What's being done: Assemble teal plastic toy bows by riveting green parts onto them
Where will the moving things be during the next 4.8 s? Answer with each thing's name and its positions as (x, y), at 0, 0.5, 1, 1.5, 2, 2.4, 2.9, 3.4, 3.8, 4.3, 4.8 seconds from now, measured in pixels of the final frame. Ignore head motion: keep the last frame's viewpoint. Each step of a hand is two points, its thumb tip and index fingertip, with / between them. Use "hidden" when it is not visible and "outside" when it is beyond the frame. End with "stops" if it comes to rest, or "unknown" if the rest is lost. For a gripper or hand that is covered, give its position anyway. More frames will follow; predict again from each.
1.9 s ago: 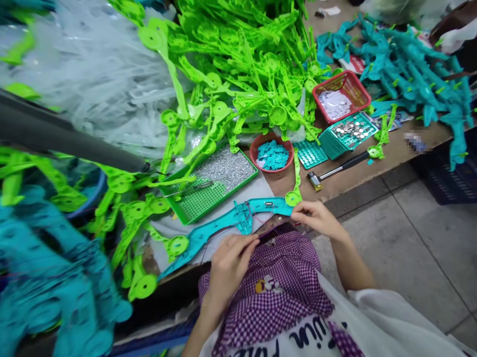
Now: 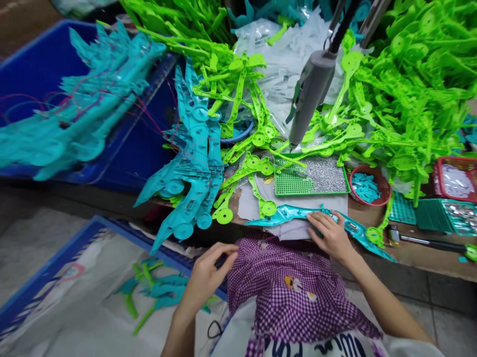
green plastic arm with round hub: (261, 200) (261, 200) (261, 197) (261, 199) (262, 198) (257, 190) (260, 196) stops
thin red wire: (257, 239) (258, 206) (259, 199) (261, 200) (268, 191) (256, 201) (261, 180) (257, 168) (258, 169) stops
left hand: (237, 253)/(240, 252) (242, 207)/(245, 205) (254, 194)/(254, 197) (250, 209)/(251, 203) (266, 207)/(260, 195) (259, 204)/(259, 203) (255, 185)/(254, 173) (248, 175)/(254, 168) (270, 206)/(269, 196) stops
right hand: (311, 230)/(305, 217) (277, 201)/(271, 208) (262, 203)/(262, 208) (267, 195)/(266, 200) (275, 182)/(275, 190) (256, 205)/(250, 194) (261, 182)/(263, 186) (262, 168)/(262, 170) (259, 164)/(261, 168) (258, 169)/(261, 171) (259, 171)/(261, 170)

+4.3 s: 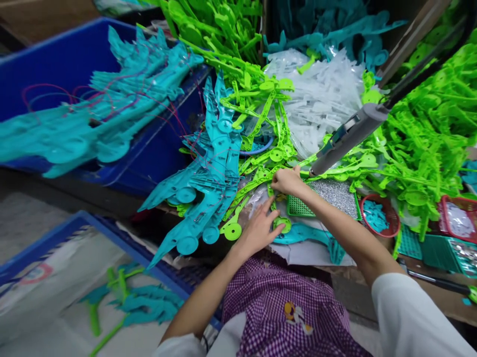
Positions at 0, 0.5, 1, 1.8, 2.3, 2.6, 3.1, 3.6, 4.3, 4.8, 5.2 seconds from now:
teal plastic bow body: (331, 242) (332, 247) (332, 245) (336, 239) (329, 241) (329, 241) (319, 236) (319, 236) (325, 243) (341, 242) (341, 242)
thin red wire: (272, 186) (272, 187) (271, 188) (273, 189) (273, 193) (273, 184) (274, 189) (274, 189) (272, 189) (274, 195) (269, 195)
left hand: (282, 225)/(280, 215) (283, 224)/(281, 215) (282, 224)/(280, 216) (283, 224)/(280, 215) (272, 200)/(273, 193) (273, 184)/(273, 186) (283, 216)/(283, 209) (282, 215)/(282, 210) (283, 214)/(283, 210) (276, 214)/(280, 209) (273, 213)/(270, 201)
right hand: (272, 185)/(273, 186) (273, 186)/(275, 185) (271, 186)/(275, 188) (276, 186)/(275, 190) (274, 193)/(276, 199) (272, 184)/(274, 187) (273, 183)/(274, 187) (274, 183)/(274, 187) (272, 183)/(276, 189) (278, 192)/(276, 194) (270, 192)/(268, 195)

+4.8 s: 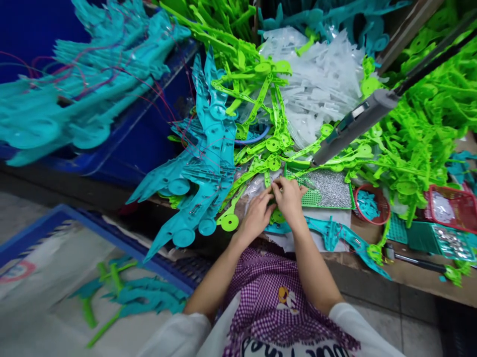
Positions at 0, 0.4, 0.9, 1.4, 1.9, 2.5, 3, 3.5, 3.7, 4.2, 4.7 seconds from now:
left hand: (273, 205)/(277, 200) (270, 204)/(267, 193) (256, 190)/(269, 178) (261, 187)/(267, 179) (264, 181)/(267, 183) (265, 181)/(267, 183) (266, 181)/(268, 183) (265, 183)/(271, 182) (268, 188)/(270, 189) stops
right hand: (275, 183)/(273, 185) (267, 183)/(265, 186) (268, 186)/(264, 186) (268, 187)/(265, 186) (269, 188)/(265, 187) (272, 186)/(271, 187) (275, 195)/(264, 193) (273, 186)/(271, 189) (273, 186)/(271, 188) (273, 187)/(270, 189) (270, 192)/(267, 188)

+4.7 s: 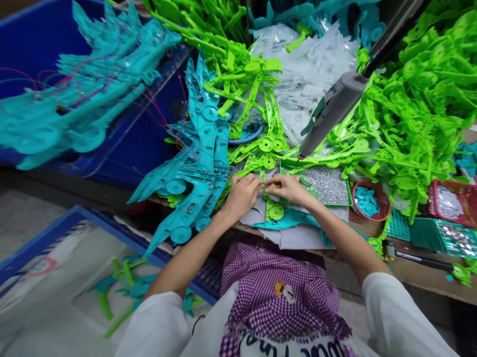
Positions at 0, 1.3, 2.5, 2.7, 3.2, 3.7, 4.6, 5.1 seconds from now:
thin red wire: (265, 184) (267, 196) (267, 196) (267, 193) (275, 194) (271, 194) stops
left hand: (260, 186)/(264, 185) (264, 202)/(263, 193) (267, 201)/(267, 193) (266, 197)/(266, 193) (270, 194)/(267, 188) (275, 196)/(264, 189) (275, 198)/(267, 189) (273, 194)/(268, 191)
right hand: (264, 189)/(262, 186) (268, 195)/(271, 197) (269, 195)/(270, 196) (270, 194)/(267, 194) (282, 198)/(282, 190) (274, 198)/(274, 196) (274, 203)/(274, 205) (271, 193)/(269, 193)

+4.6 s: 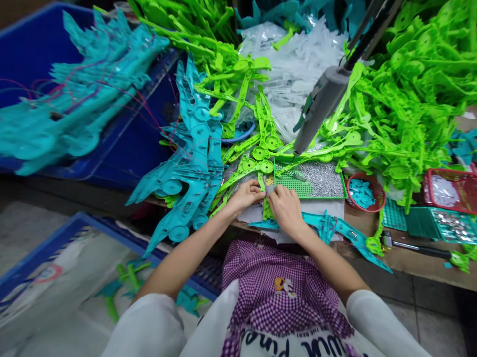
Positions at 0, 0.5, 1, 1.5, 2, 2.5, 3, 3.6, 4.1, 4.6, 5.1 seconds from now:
left hand: (271, 195)/(263, 186) (268, 190)/(264, 188) (266, 181)/(260, 180) (261, 179)/(260, 180) (263, 181)/(260, 180) (262, 182)/(260, 181) (266, 188)/(262, 183) stops
right hand: (269, 199)/(270, 201) (267, 190)/(265, 190) (266, 190)/(265, 191) (265, 188)/(264, 191) (265, 194)/(263, 196) (266, 196)/(262, 193) (271, 202)/(263, 191) (269, 200)/(263, 190) (269, 201)/(273, 204) (268, 205)/(269, 207) (271, 211)/(267, 212)

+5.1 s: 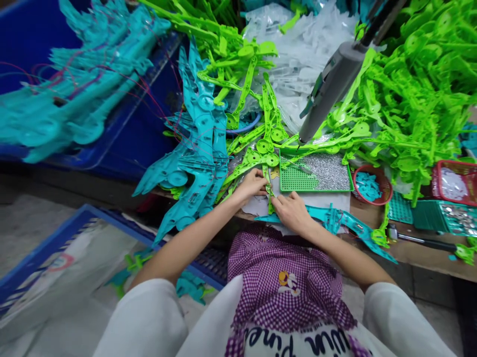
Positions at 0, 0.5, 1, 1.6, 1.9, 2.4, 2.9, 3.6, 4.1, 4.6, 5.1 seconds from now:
thin red wire: (269, 192) (270, 193) (271, 194) (274, 198) (275, 197) (281, 202) (281, 201) (291, 206) stops
left hand: (271, 182)/(264, 177) (273, 186)/(265, 177) (275, 188)/(267, 178) (274, 199)/(267, 177) (275, 199)/(269, 177) (274, 197)/(267, 178) (273, 194)/(272, 172) (282, 213)/(286, 208) (282, 214)/(286, 211) (282, 214)/(289, 215) (282, 216)/(285, 213)
right hand: (276, 203)/(272, 204) (275, 203)/(273, 203) (278, 203)/(271, 201) (278, 202)/(278, 203) (279, 202)/(278, 202) (293, 210)/(285, 207) (293, 207)/(287, 209) (296, 205)/(297, 207) (298, 205)/(298, 210) (298, 208)/(292, 210) (298, 208)/(295, 213)

